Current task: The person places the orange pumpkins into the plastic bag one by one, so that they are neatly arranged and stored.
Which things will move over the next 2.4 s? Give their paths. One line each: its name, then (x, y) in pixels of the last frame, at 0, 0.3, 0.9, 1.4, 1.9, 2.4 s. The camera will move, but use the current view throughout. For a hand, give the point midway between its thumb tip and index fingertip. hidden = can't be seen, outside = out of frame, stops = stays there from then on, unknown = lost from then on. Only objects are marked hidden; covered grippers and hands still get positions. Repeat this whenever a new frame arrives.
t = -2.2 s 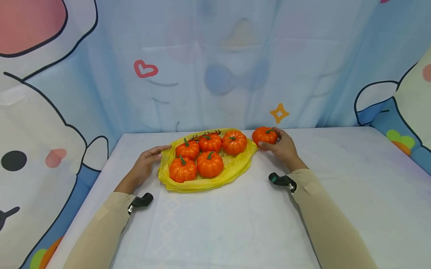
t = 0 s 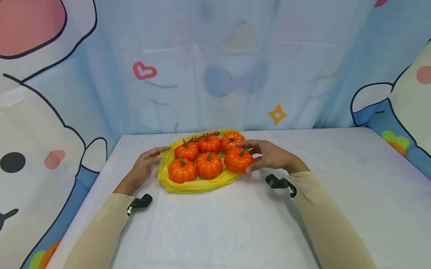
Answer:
right hand: (252, 157) (251, 158) (250, 159) (255, 150) (250, 148) unknown

